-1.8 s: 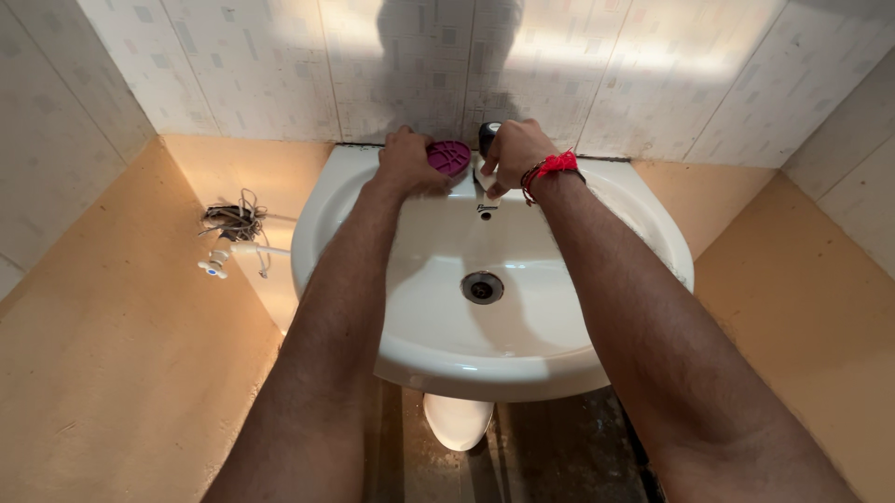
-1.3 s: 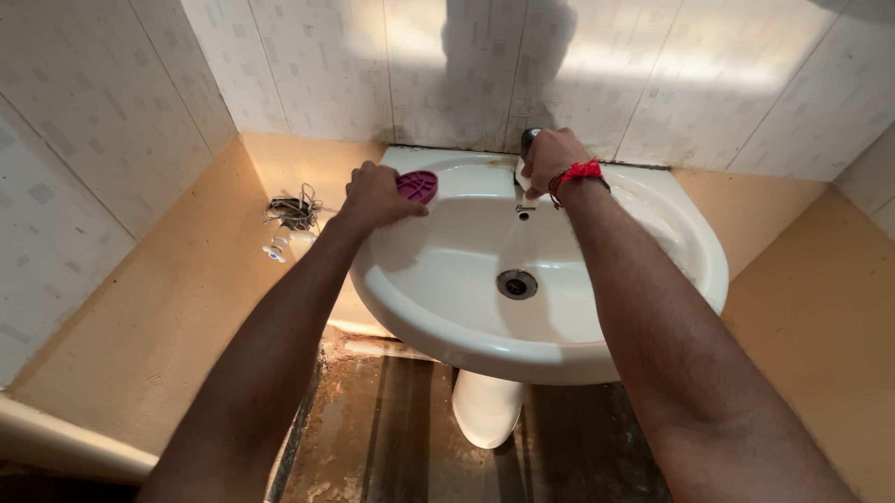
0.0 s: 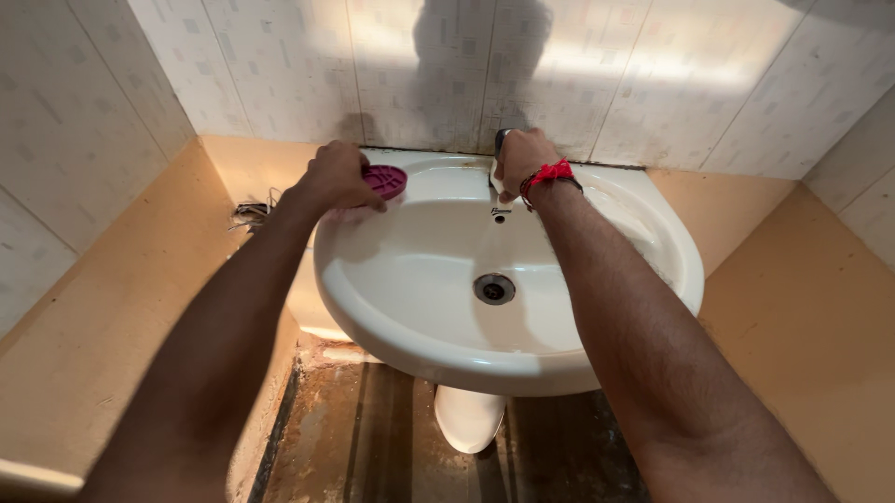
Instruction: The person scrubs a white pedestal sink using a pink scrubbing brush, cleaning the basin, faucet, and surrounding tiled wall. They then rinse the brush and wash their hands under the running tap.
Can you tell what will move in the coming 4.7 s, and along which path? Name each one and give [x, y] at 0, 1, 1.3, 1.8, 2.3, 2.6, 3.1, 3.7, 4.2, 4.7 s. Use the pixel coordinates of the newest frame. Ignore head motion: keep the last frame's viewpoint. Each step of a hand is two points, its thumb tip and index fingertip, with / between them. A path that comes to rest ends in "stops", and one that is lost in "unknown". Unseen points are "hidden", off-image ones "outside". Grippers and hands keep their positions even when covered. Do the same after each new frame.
pink oval scrubbing brush: [378, 182] [380, 168] [355, 189] [425, 159] [431, 165] [366, 187] [341, 187] [456, 162] [435, 158] [333, 204]
left hand: [380, 213]/[363, 175] [394, 195]/[375, 165] [367, 217]/[350, 182] [440, 186]/[424, 152] [431, 197]/[428, 159] [377, 218]/[365, 180] [360, 210]/[335, 183] [456, 184]/[458, 156] [456, 179]/[437, 155] [346, 233]/[329, 198]
right hand: [504, 201]/[504, 179] [501, 203]/[497, 176] [501, 201]/[498, 174] [501, 203]/[499, 177] [502, 205]/[498, 178] [501, 204]/[499, 177] [503, 205]/[500, 177] [507, 204]/[503, 181] [501, 179]/[504, 172] [502, 206]/[500, 179]

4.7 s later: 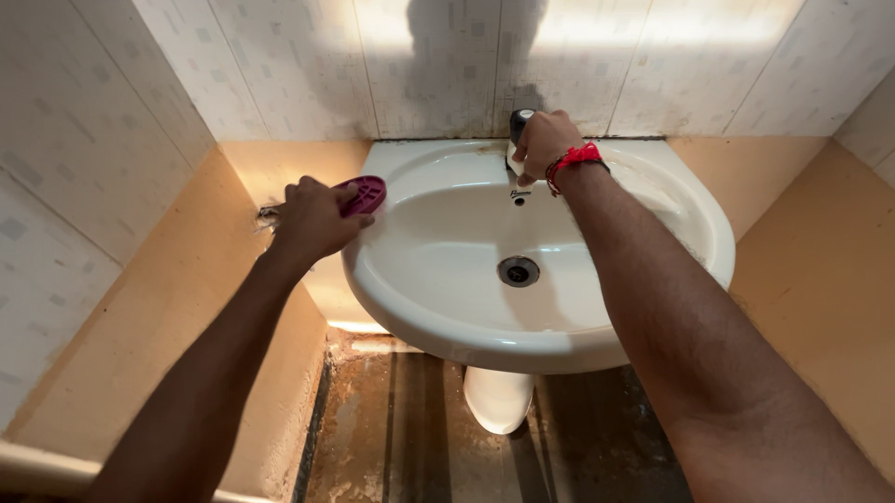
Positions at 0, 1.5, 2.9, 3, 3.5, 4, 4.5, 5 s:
pink oval scrubbing brush: [357, 197] [437, 150] [441, 144] [475, 142] [428, 148] [345, 205] [351, 278] [411, 288]
left hand: [372, 225]/[353, 191] [443, 175]/[439, 142] [456, 162]/[438, 148] [490, 164]/[475, 142] [449, 171]/[430, 143] [367, 228]/[346, 199] [373, 305]/[353, 270] [431, 320]/[418, 278]

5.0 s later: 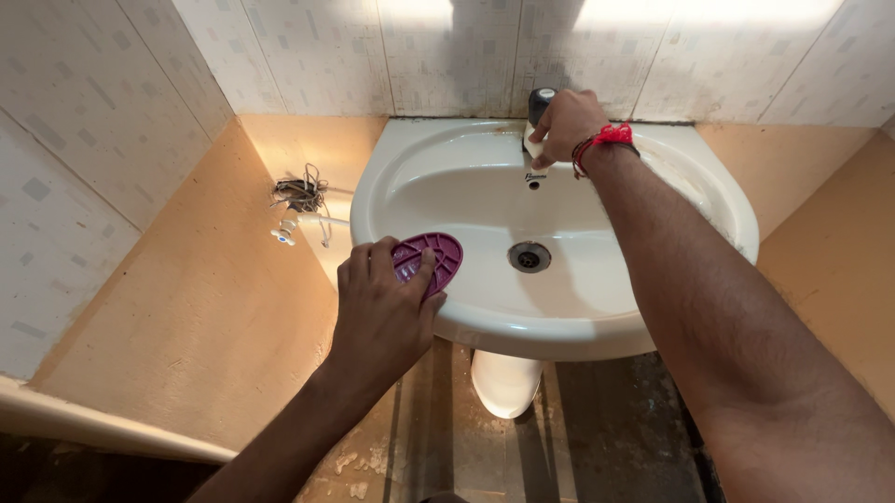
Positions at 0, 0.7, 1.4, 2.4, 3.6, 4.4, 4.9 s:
pink oval scrubbing brush: [421, 264] [384, 138] [492, 131] [410, 271] [570, 347] [484, 343] [719, 290]
left hand: [439, 297]/[429, 255] [392, 153]/[380, 135] [505, 153]/[497, 130] [438, 303]/[419, 262] [542, 395]/[535, 299] [449, 315]/[453, 278] [445, 327]/[448, 286]
right hand: [537, 172]/[535, 140] [534, 169]/[534, 138] [536, 173]/[533, 142] [536, 168]/[534, 140] [595, 396]/[563, 315] [479, 378]/[477, 320] [705, 311]/[714, 267]

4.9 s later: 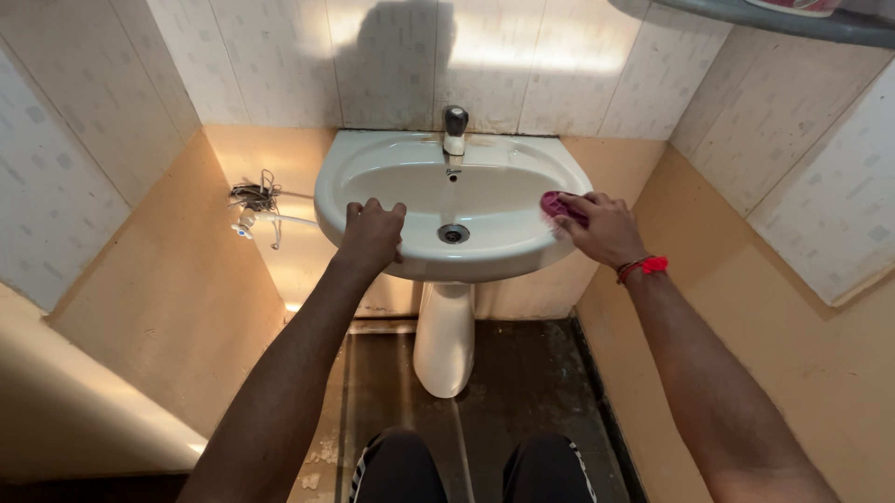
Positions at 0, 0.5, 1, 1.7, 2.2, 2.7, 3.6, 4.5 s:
pink oval scrubbing brush: [565, 208] [461, 236] [524, 219] [583, 204] [437, 228] [586, 197] [581, 193] [596, 177]
left hand: [395, 255]/[396, 224] [393, 252]/[392, 228] [393, 234]/[395, 235] [395, 238]/[399, 236] [398, 237]/[398, 236] [394, 237]/[398, 238] [394, 229]/[398, 231] [398, 229]/[399, 233]
right hand: [557, 221]/[562, 196] [454, 257]/[457, 225] [511, 237]/[524, 210] [580, 220]/[588, 193] [424, 247]/[429, 215] [573, 211]/[585, 189] [573, 206]/[583, 185] [592, 187]/[602, 168]

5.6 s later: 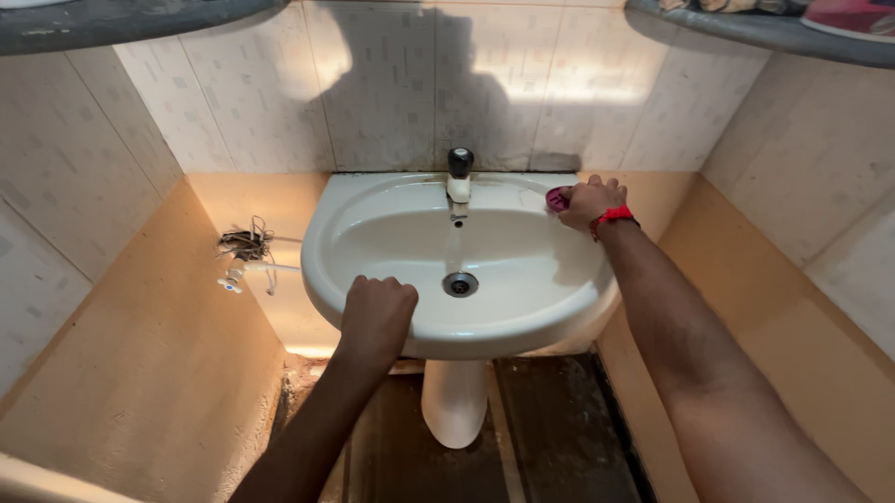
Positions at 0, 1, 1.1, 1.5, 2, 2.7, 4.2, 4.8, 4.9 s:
pink oval scrubbing brush: [564, 198] [510, 298] [551, 276] [534, 284] [532, 282] [433, 334] [510, 175] [585, 215] [586, 224]
left hand: [394, 311]/[396, 318] [388, 328]/[389, 313] [391, 331]/[391, 312] [390, 335]/[388, 312] [392, 336]/[386, 314] [383, 339]/[379, 319] [386, 320]/[395, 311] [392, 332]/[397, 309] [391, 338]/[392, 314]
right hand: [556, 217]/[561, 199] [500, 315]/[496, 296] [545, 291]/[542, 270] [524, 303]/[530, 275] [522, 306]/[527, 275] [432, 360]/[425, 316] [501, 195]/[504, 168] [590, 231]/[583, 214] [594, 236]/[585, 218]

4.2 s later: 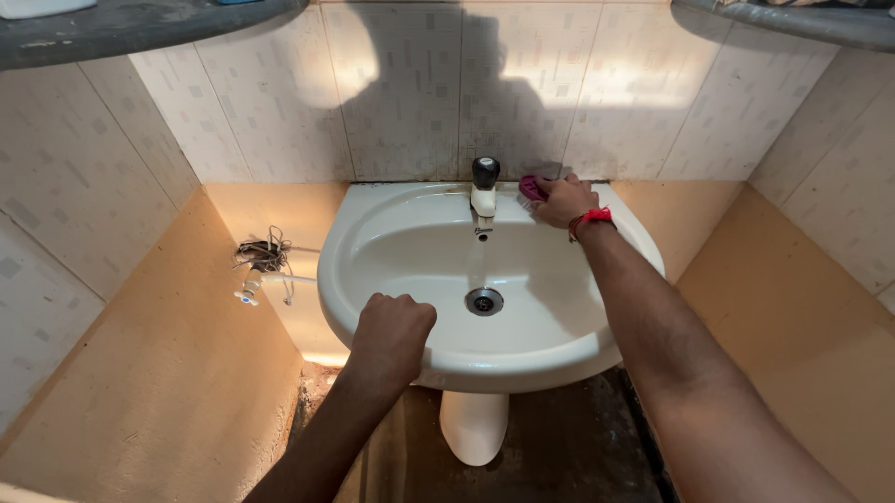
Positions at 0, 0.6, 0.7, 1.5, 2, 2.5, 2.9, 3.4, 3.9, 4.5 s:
pink oval scrubbing brush: [537, 189] [620, 235] [621, 245] [516, 189] [612, 227] [612, 225] [543, 192] [577, 215] [551, 335] [541, 335]
left hand: [402, 350]/[412, 341] [408, 363]/[414, 339] [407, 370]/[409, 344] [401, 342]/[413, 341] [405, 356]/[413, 341] [420, 363]/[412, 345] [406, 347]/[417, 344] [404, 366]/[407, 347] [413, 373]/[409, 347] [417, 373]/[411, 319]
right hand: [527, 210]/[531, 180] [626, 253]/[617, 233] [630, 259]/[620, 237] [511, 209]/[513, 177] [611, 246]/[611, 229] [615, 247]/[613, 221] [532, 211]/[544, 185] [571, 238]/[574, 209] [535, 338]/[524, 333] [510, 338]/[558, 333]

